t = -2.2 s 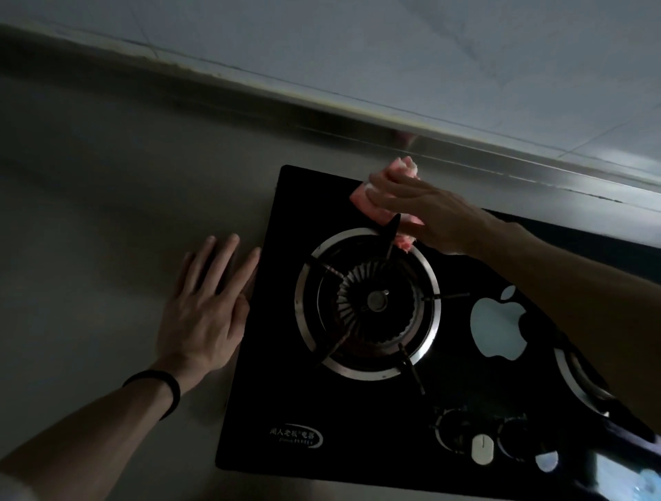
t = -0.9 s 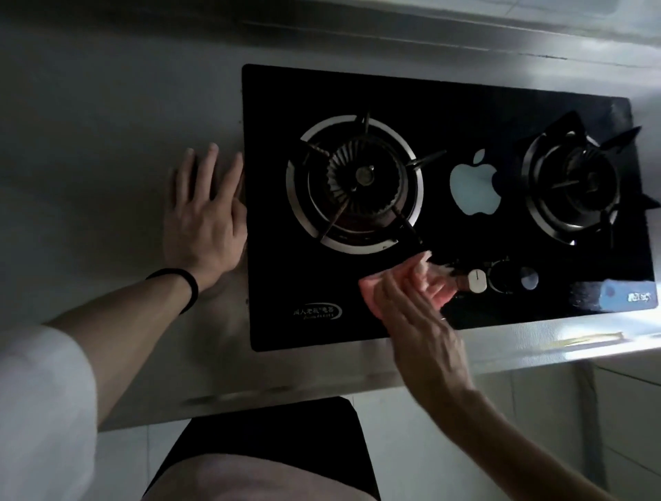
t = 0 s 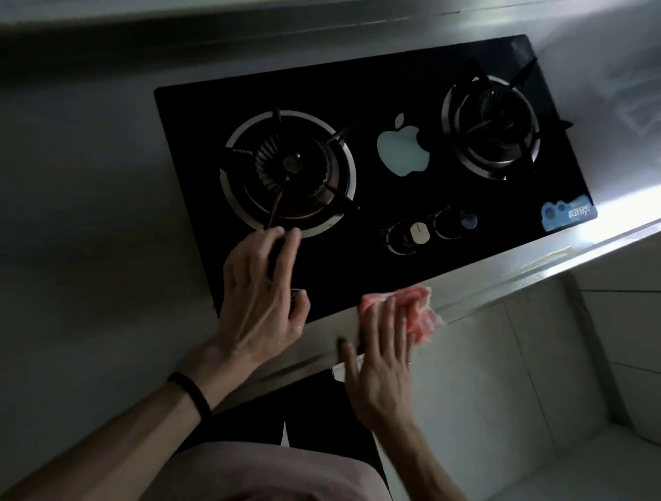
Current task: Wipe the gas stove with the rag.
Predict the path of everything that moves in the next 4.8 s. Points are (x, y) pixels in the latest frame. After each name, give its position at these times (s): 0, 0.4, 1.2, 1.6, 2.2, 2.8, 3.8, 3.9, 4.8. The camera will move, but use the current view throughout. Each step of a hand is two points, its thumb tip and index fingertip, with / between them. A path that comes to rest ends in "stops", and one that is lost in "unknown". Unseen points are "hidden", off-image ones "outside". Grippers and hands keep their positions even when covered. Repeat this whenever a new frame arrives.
pink and white rag: (400, 317) (420, 309) (522, 272) (427, 305) (527, 269) (474, 268) (469, 177) (482, 187) (456, 286)
left hand: (299, 291)/(287, 228) (356, 287)/(378, 245) (349, 289)/(368, 250) (361, 290)/(370, 244) (429, 257)/(389, 205) (406, 271)/(393, 200) (410, 271)/(393, 200) (409, 273)/(392, 201) (408, 278)/(392, 205)
right hand: (346, 339)/(378, 300) (358, 326)/(399, 291) (478, 283)/(502, 254) (384, 340)/(399, 299) (484, 285)/(503, 255) (452, 288)/(436, 254) (455, 203)/(440, 170) (465, 209)/(454, 178) (430, 300)/(443, 267)

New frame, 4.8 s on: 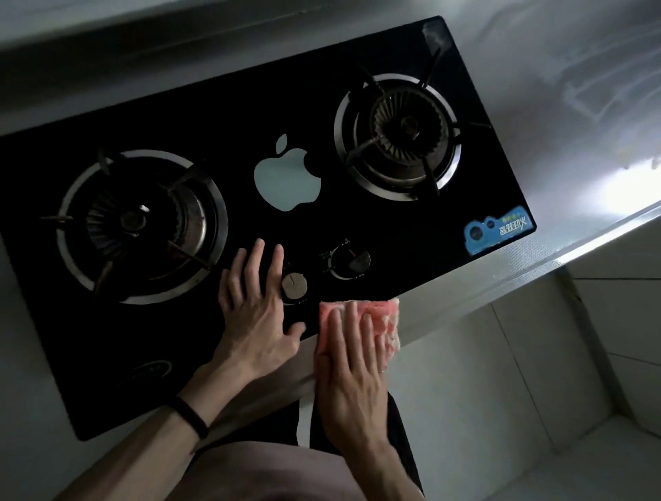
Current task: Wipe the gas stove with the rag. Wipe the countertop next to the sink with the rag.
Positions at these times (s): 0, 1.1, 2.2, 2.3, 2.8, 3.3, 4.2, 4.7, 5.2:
pink and white rag: (358, 333) (470, 303) (554, 181) (537, 152) (574, 233) (521, 127) (622, 202) (601, 212) (552, 149)
left hand: (304, 326)/(274, 246) (486, 245)/(495, 198) (462, 229)/(469, 192) (461, 230)/(467, 192) (461, 232)/(467, 194) (459, 233)/(467, 194) (522, 177)/(511, 143) (505, 131)/(475, 105) (499, 130)/(477, 99)
right hand: (328, 352)/(343, 312) (414, 322)/(442, 286) (528, 189)/(526, 155) (507, 159)/(509, 124) (552, 259)/(549, 225) (490, 130)/(496, 96) (607, 220)/(593, 193) (589, 246)/(592, 196) (537, 166)/(546, 126)

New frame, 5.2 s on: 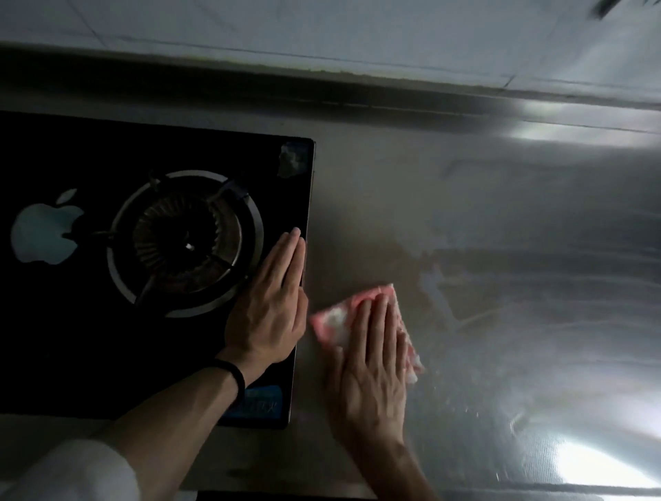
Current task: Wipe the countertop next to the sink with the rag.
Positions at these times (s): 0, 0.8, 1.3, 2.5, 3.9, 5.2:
pink and white rag: (367, 333) (362, 319) (395, 173) (441, 146) (409, 396) (562, 434)
left hand: (295, 281)/(292, 236) (300, 286)/(295, 238) (305, 288)/(295, 235) (300, 285)/(296, 233) (299, 287)/(298, 234) (404, 269)/(387, 220)
right hand: (341, 343)/(373, 301) (334, 342)/(355, 298) (373, 188)/(390, 150) (420, 160)/(429, 124) (389, 430)/(385, 373) (541, 446)/(557, 402)

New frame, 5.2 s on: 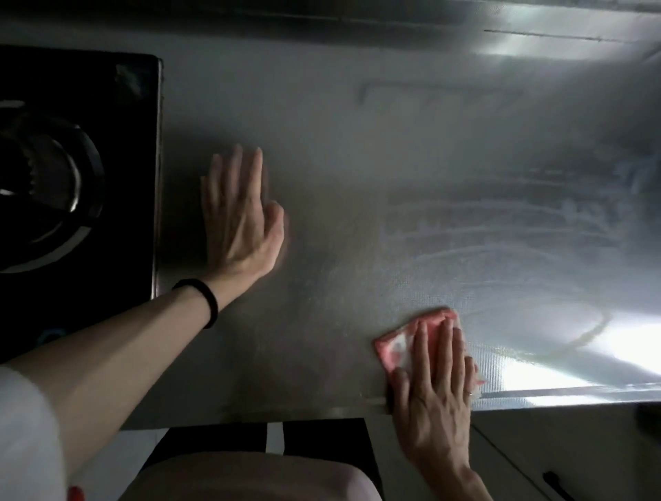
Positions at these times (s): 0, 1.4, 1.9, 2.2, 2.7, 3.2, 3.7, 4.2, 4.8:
pink and white rag: (427, 354) (392, 161) (397, 95) (512, 149) (324, 332) (554, 321) (401, 346) (519, 362) (483, 64)
left hand: (270, 206)/(251, 153) (276, 206)/(268, 152) (276, 205)/(269, 153) (275, 205)/(270, 153) (275, 207)/(270, 155) (275, 204)/(270, 152) (282, 204)/(269, 149) (380, 189)/(371, 140) (380, 190)/(373, 137)
right hand: (406, 367)/(429, 327) (362, 177)/(372, 138) (369, 107)/(384, 67) (489, 140)/(518, 111) (292, 347)/(319, 305) (531, 321)/(565, 292) (375, 368)/(386, 322) (486, 368)/(508, 336) (446, 78)/(454, 42)

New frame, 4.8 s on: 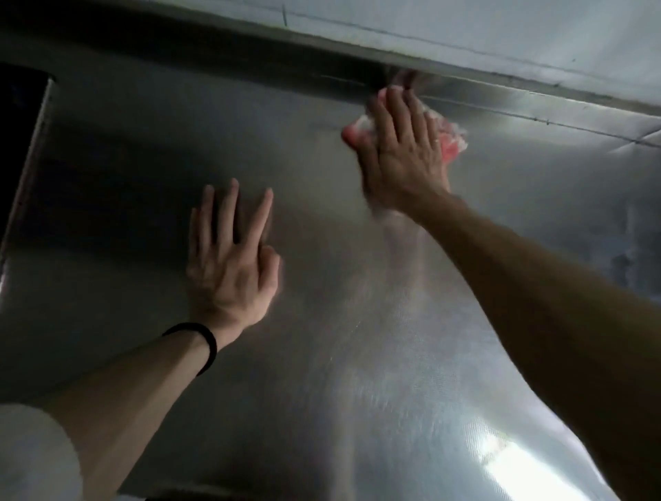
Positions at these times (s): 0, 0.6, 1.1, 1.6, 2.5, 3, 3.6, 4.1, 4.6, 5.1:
pink and white rag: (404, 130) (362, 411) (422, 163) (310, 459) outside (491, 285) (478, 397) (515, 185) outside (464, 276)
left hand: (266, 248)/(261, 190) (264, 250)/(259, 190) (266, 246)/(261, 191) (267, 250)/(263, 191) (372, 262)/(377, 208) (381, 263)/(388, 209) stops
right hand: (356, 139)/(379, 101) (319, 420)/(346, 370) (387, 165)/(421, 130) (268, 469)/(303, 418) outside/(495, 469) (452, 297)/(475, 251) (443, 411)/(456, 364) (475, 193)/(499, 150) outside (424, 288)/(446, 241)

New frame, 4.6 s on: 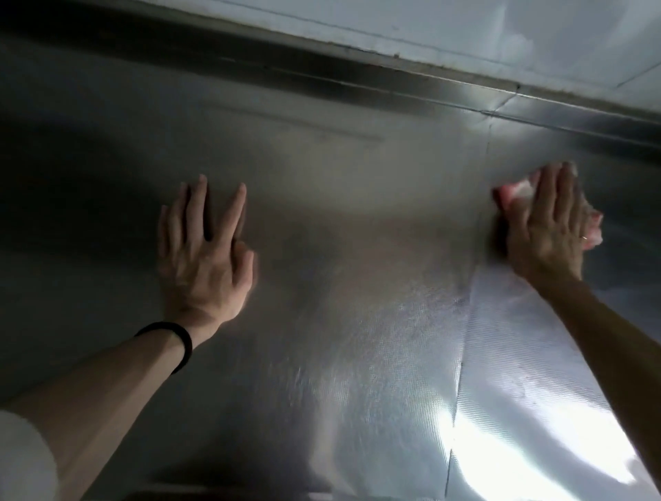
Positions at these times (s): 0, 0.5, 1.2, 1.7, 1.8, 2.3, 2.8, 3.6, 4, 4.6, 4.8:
pink and white rag: (548, 210) (320, 253) (380, 310) (549, 342) (552, 347) (271, 436) (407, 474) (443, 467) (644, 467) (572, 448) outside
left hand: (239, 246)/(235, 186) (235, 243)/(234, 186) (236, 242)/(233, 186) (240, 242)/(235, 186) (241, 242)/(235, 186) (239, 244)/(236, 188) (234, 243)/(235, 189) (374, 296)/(384, 239) (436, 302)/(444, 256) (438, 304)/(451, 256) (441, 305)/(451, 256)
right hand: (520, 199)/(552, 169) (277, 266)/(300, 219) (343, 318)/(375, 278) (524, 335)/(560, 312) (528, 333)/(570, 316) (232, 447)/(262, 398) (382, 459)/(430, 439) (407, 461)/(447, 430) (621, 453)/outside (530, 445)/(569, 416) outside

